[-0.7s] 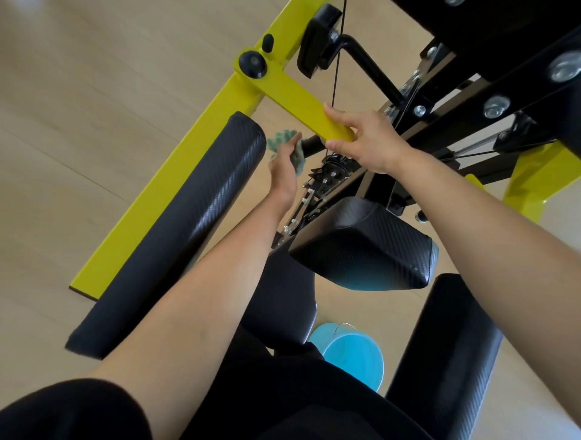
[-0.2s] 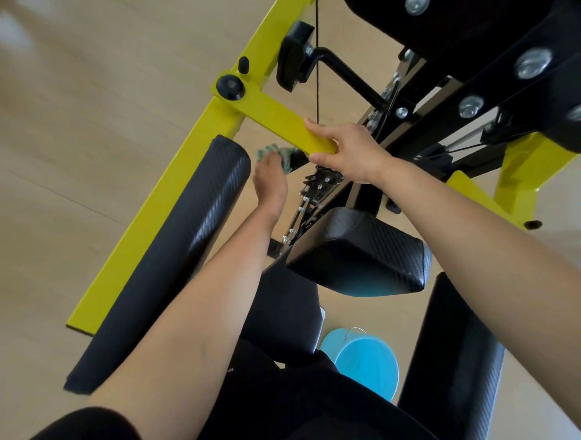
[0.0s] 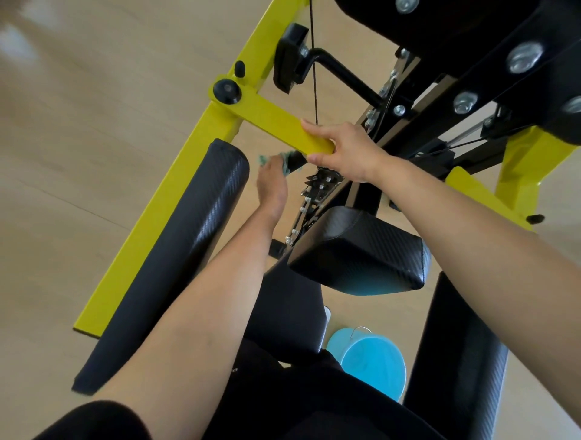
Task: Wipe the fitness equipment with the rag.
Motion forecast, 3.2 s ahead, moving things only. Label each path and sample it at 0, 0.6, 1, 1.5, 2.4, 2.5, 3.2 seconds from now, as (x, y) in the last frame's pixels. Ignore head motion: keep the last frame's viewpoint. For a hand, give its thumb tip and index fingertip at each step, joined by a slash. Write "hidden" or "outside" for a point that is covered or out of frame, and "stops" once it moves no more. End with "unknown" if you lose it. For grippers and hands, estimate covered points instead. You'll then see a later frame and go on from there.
green patterned rag: (276, 162) (290, 158) (277, 174) (270, 214) (307, 395) (317, 431) outside
left hand: (275, 159)/(287, 169) (301, 177)/(295, 168) (279, 185)/(275, 168) (273, 232)/(275, 219) (313, 402)/(312, 389) (318, 439)/(320, 424) outside
right hand: (306, 159)/(303, 120) (306, 158)/(303, 119) (307, 157)/(303, 118) (326, 164)/(325, 134) (310, 411)/(314, 393) outside/(322, 431) outside

